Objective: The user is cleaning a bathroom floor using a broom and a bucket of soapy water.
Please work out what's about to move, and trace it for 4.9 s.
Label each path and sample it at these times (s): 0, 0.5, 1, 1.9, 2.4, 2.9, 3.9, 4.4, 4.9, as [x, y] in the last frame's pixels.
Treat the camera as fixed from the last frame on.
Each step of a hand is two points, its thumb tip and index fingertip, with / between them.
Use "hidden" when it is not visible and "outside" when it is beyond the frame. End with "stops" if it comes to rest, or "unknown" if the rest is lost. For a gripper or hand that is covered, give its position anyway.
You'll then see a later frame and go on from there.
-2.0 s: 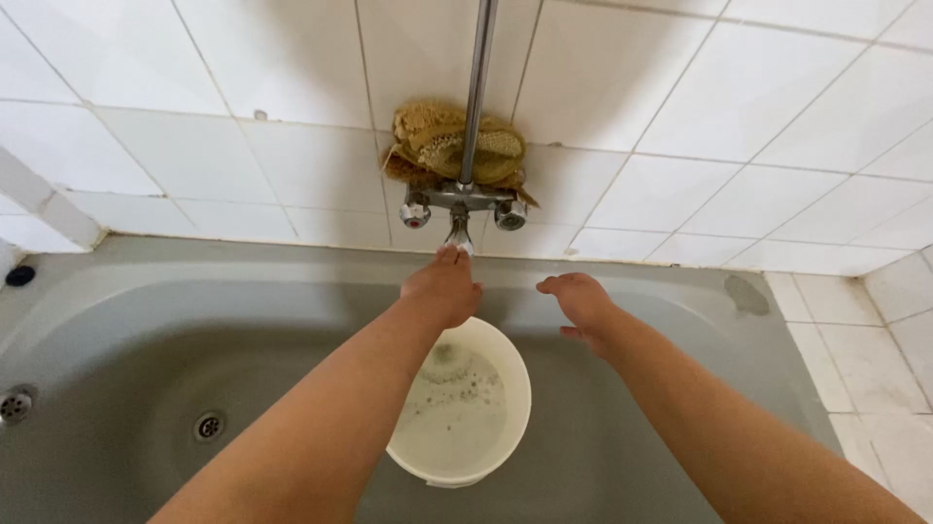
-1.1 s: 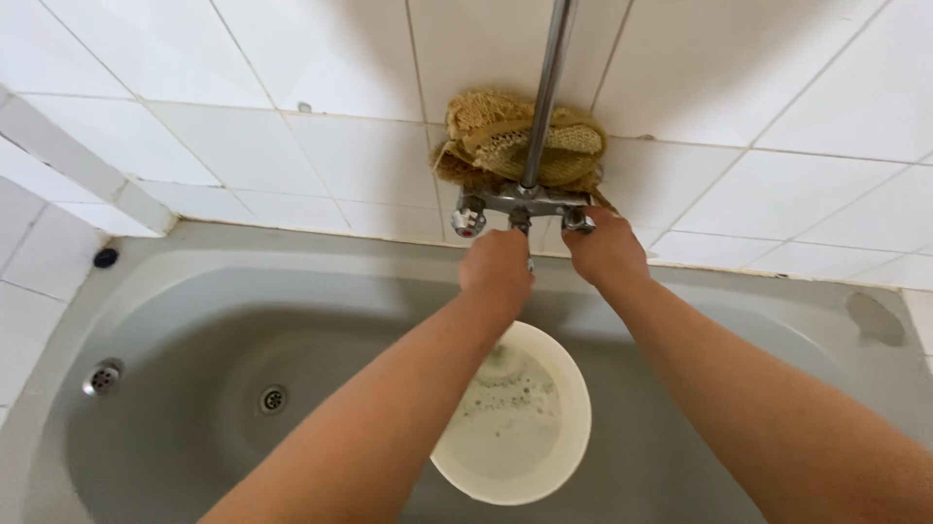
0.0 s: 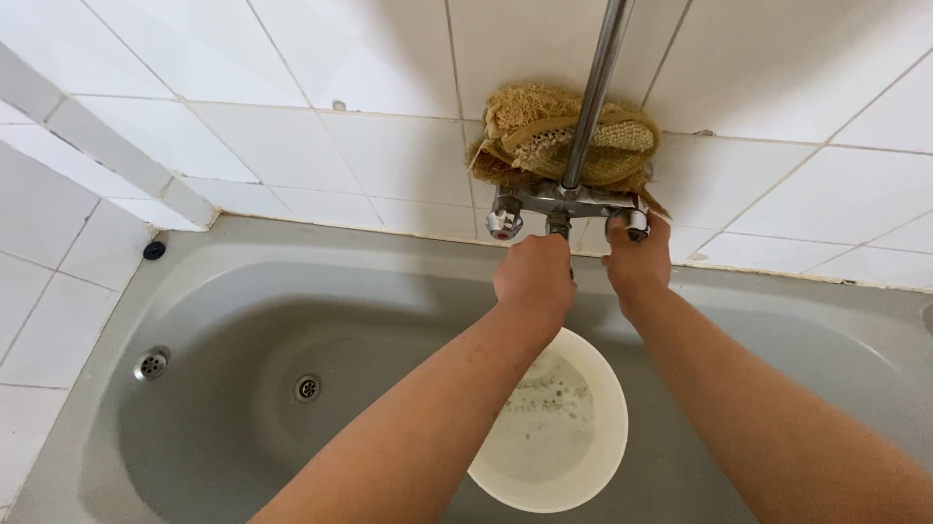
chrome tap knob: [630, 224] [613, 233] [613, 236] [622, 232] [614, 231] outside stops
left hand: [560, 286]/[553, 278] [556, 291]/[550, 280] [561, 291]/[549, 274] [566, 291]/[546, 269] [569, 289]/[543, 270] [567, 262]/[556, 248] outside/[542, 463] outside/[683, 523] outside
right hand: [614, 220]/[639, 217] [620, 217]/[654, 239] [631, 223]/[615, 230] [616, 217]/[626, 251] [633, 216]/[619, 253] [631, 226]/[601, 259] [766, 507]/[730, 488] outside outside

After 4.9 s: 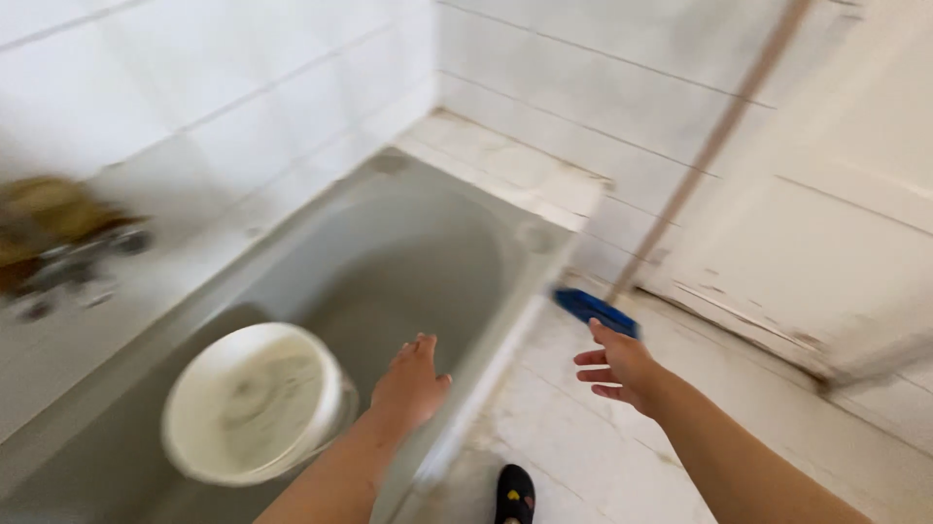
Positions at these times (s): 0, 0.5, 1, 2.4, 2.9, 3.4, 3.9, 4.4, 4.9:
blue broom with wooden handle: [703, 160] [703, 160] [703, 160] [725, 134] [870, 175] [845, 319] outside outside outside
left hand: [444, 378]/[426, 337] [624, 365]/[609, 317] [679, 300]/[662, 262] [735, 135]/[725, 139] [801, 225]/[793, 226] [907, 350]/[928, 345] outside outside outside
right hand: [593, 322]/[591, 339] [809, 329]/[801, 336] [793, 254]/[792, 259] [737, 117]/[732, 99] [829, 193]/[832, 187] outside outside outside outside

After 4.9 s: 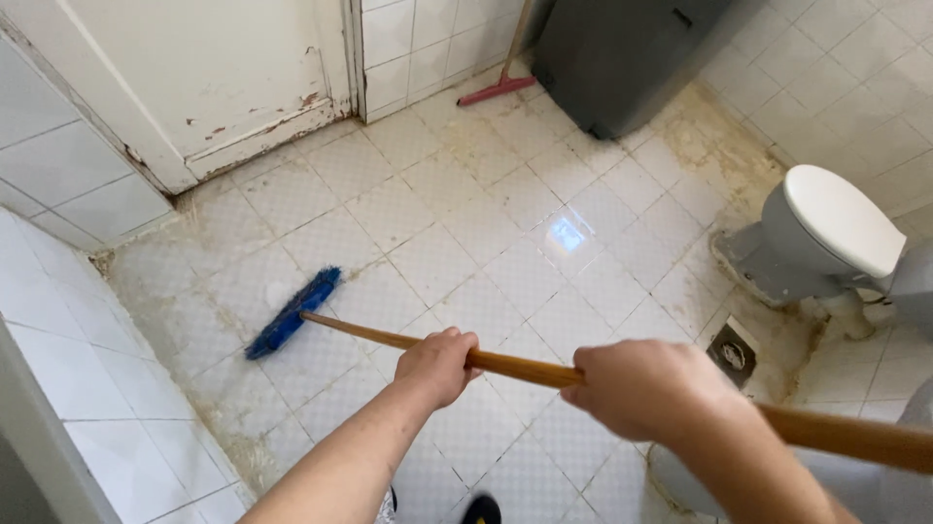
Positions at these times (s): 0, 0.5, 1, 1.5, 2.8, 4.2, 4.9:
blue broom with wooden handle: [401, 342] [554, 435] [708, 504] [501, 358] [372, 476] outside outside
left hand: [478, 371]/[470, 362] [548, 410]/[541, 403] [652, 461]/[640, 447] [496, 387]/[495, 373] [420, 456]/[407, 428] outside/[602, 499] [463, 489]/[454, 468]
right hand: [565, 398]/[597, 396] [639, 469]/[661, 455] outside [592, 444]/[617, 444] [496, 505]/[522, 481] outside outside

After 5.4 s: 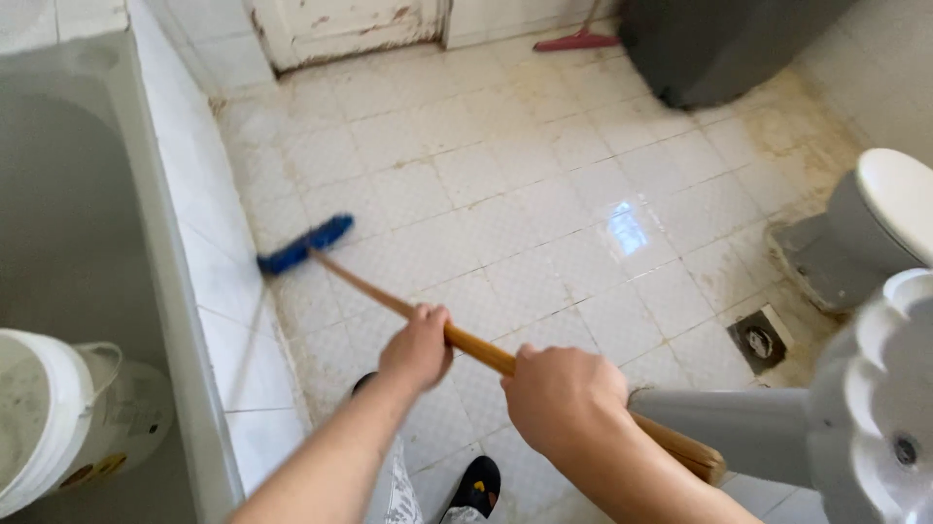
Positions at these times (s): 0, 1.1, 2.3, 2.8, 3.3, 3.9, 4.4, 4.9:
blue broom with wooden handle: [397, 306] [637, 375] [445, 118] [469, 143] [624, 275] [684, 338] [541, 169] [438, 74]
left hand: [442, 340]/[446, 325] [672, 430]/[663, 407] [474, 172]/[482, 155] [510, 200]/[509, 187] [674, 353]/[659, 332] [745, 432]/[716, 403] [564, 239]/[559, 225] [468, 141]/[465, 133]
right hand: [509, 382]/[537, 374] outside [488, 182]/[494, 179] [541, 196]/[558, 216] [793, 399]/[815, 440] outside [623, 242]/[640, 260] [504, 118]/[521, 133]

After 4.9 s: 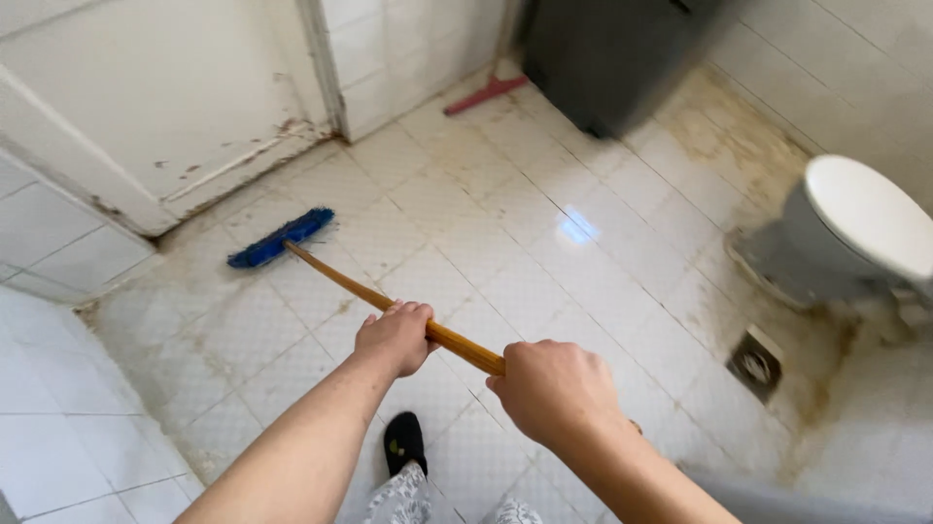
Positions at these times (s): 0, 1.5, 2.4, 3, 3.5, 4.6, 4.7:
blue broom with wooden handle: [376, 300] [437, 231] [234, 169] [286, 190] [451, 112] [396, 103] [400, 107]
left hand: [437, 344]/[429, 326] [534, 223]/[503, 234] [319, 160]/[302, 165] [363, 200]/[330, 204] [518, 117]/[485, 123] [458, 154]/[448, 147] [461, 157]/[450, 149]
right hand: [494, 386]/[521, 390] [653, 168]/[665, 153] [369, 65]/[382, 63] [414, 106]/[417, 110] [607, 12]/[606, 23] [539, 70]/[545, 82] [535, 69]/[546, 83]

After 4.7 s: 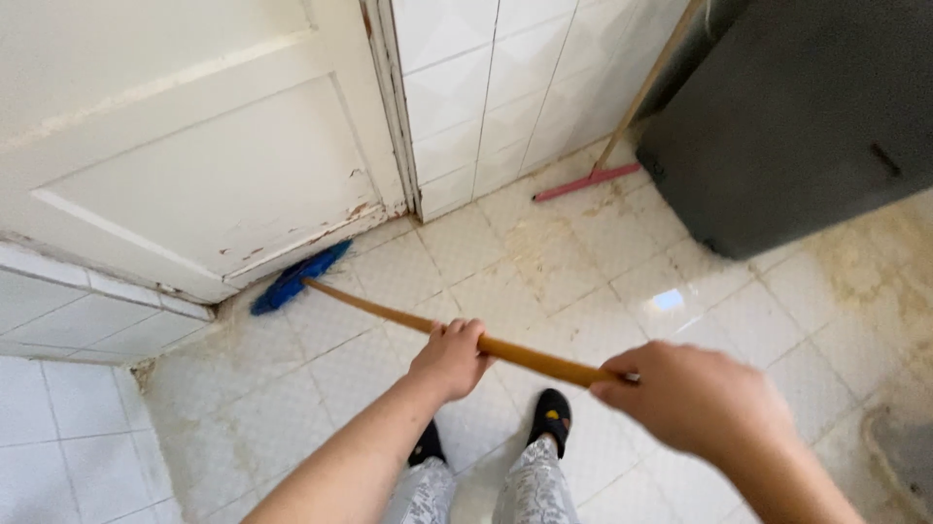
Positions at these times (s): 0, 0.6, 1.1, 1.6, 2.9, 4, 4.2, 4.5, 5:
blue broom with wooden handle: [417, 323] [408, 389] outside outside outside outside outside outside outside
left hand: [491, 360]/[482, 340] [466, 435]/[461, 408] outside outside outside outside outside outside outside
right hand: [590, 392]/[607, 385] outside outside outside outside outside outside outside outside

